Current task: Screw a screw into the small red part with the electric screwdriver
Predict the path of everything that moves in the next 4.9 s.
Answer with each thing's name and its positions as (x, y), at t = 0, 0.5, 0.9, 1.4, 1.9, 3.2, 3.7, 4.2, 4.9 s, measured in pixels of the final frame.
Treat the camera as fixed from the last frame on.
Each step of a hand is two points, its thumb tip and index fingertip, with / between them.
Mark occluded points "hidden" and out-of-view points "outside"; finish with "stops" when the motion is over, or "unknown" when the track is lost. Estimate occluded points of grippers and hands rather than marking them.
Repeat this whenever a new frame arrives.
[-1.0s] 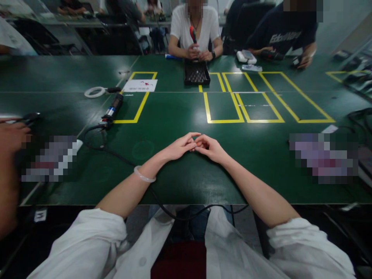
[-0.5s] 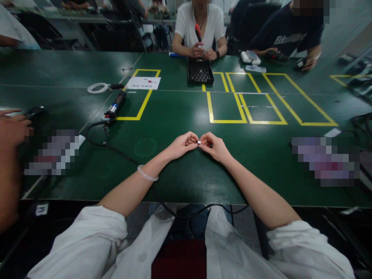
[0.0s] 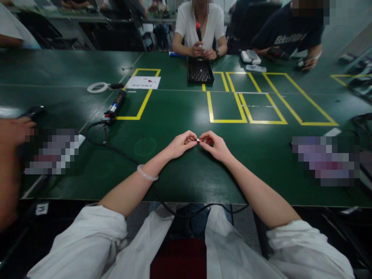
black and blue electric screwdriver: (116, 105) (116, 105) (116, 105) (116, 105) (116, 105) (116, 104) (138, 109) (190, 124) (193, 125)
left hand: (198, 143)/(197, 140) (198, 142)/(198, 140) (198, 144)/(199, 139) (199, 142)/(198, 140) (199, 142)/(198, 141) (119, 121)/(108, 113) (145, 128)/(137, 117) (193, 146)/(189, 130) (196, 148)/(192, 131)

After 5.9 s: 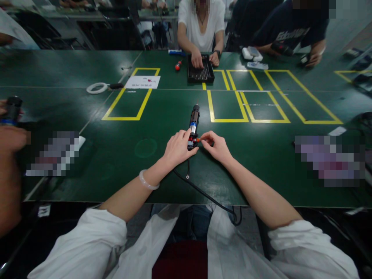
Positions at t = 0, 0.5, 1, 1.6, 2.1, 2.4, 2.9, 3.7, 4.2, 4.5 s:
black and blue electric screwdriver: (194, 125) (194, 125) (194, 125) (194, 124) (193, 125) (194, 125) (188, 122) (113, 107) (108, 106) (107, 105)
small red part: (198, 139) (197, 140) (196, 139) (195, 139) (194, 139) (195, 140) (186, 139) (137, 125) (107, 117) (105, 116)
left hand: (197, 148)/(192, 131) (196, 147)/(193, 135) (196, 141)/(192, 138) (196, 142)/(192, 139) (196, 142)/(194, 129) (197, 143)/(199, 136) (187, 142)/(190, 134) (119, 121)/(118, 114) (112, 119)/(106, 117) (110, 117)/(105, 118)

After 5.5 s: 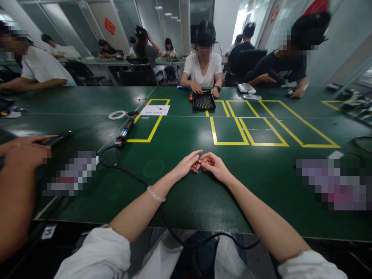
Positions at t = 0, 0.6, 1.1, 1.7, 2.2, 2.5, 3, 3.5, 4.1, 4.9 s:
black and blue electric screwdriver: (126, 130) (126, 130) (126, 130) (126, 130) (125, 131) (129, 132) (178, 142) (199, 151) stops
left hand: (201, 156)/(203, 152) (204, 161)/(201, 159) (203, 162)/(201, 159) (174, 140)/(173, 134) (129, 143)/(120, 138) (135, 145)/(128, 139) (183, 158)/(178, 147) (199, 170)/(197, 154) (199, 170)/(197, 154) (199, 166)/(195, 152)

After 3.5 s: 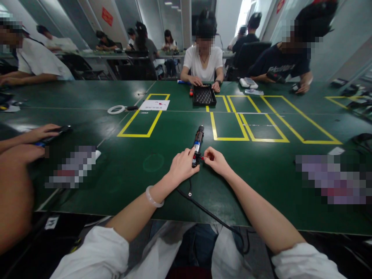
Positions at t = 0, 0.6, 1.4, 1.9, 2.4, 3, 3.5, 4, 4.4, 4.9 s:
black and blue electric screwdriver: (198, 145) (196, 145) (198, 144) (197, 142) (156, 131) (129, 125) stops
small red part: (203, 157) (201, 158) (196, 159) hidden hidden hidden (130, 132) (163, 146) (198, 161) (201, 159)
left hand: (198, 165)/(196, 150) (198, 164)/(196, 149) (198, 161)/(194, 147) (193, 156)/(190, 143) (157, 141)/(151, 133) (133, 134)/(126, 130) (132, 133)/(126, 132) unknown
right hand: (204, 159)/(206, 159) (203, 161)/(203, 160) (200, 160)/(199, 159) (201, 158)/(199, 154) (202, 157)/(201, 157) (202, 159)/(201, 159) (202, 159)/(200, 159) (202, 158)/(200, 158) (199, 162)/(199, 159) (199, 161)/(202, 156)

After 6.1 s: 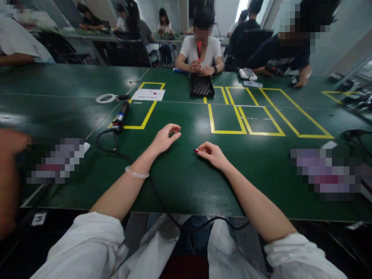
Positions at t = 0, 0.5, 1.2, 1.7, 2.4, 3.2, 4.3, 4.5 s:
black and blue electric screwdriver: (121, 115) (122, 114) (150, 124) (193, 138) (194, 139) (196, 138) (148, 122) (135, 119)
left hand: (180, 134)/(179, 129) (130, 127)/(119, 119) (157, 140)/(151, 130) (195, 158)/(192, 141) (194, 158)/(192, 141) (195, 156)/(193, 140) (151, 133)/(145, 124) (140, 128)/(133, 122)

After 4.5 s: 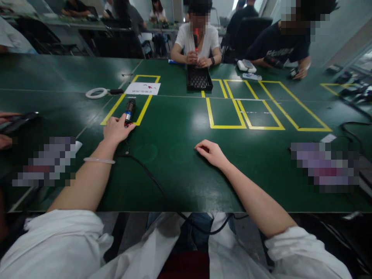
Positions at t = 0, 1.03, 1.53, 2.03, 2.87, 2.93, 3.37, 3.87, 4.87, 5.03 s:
black and blue electric screwdriver: (128, 115) (120, 111) (121, 111) (124, 110) (124, 110) (124, 110) (124, 110) (124, 110) (123, 112) (132, 114)
small red part: hidden (124, 124) (124, 123) (132, 114) (196, 149) (196, 148) (196, 147) (195, 146) stops
left hand: (135, 124)/(127, 118) (130, 123)/(122, 121) (127, 125)/(122, 123) (136, 116)/(136, 113) (195, 145)/(197, 139) (196, 145)/(196, 141) (198, 150)/(195, 147) (196, 149)/(194, 145) (130, 128)/(120, 122) unknown

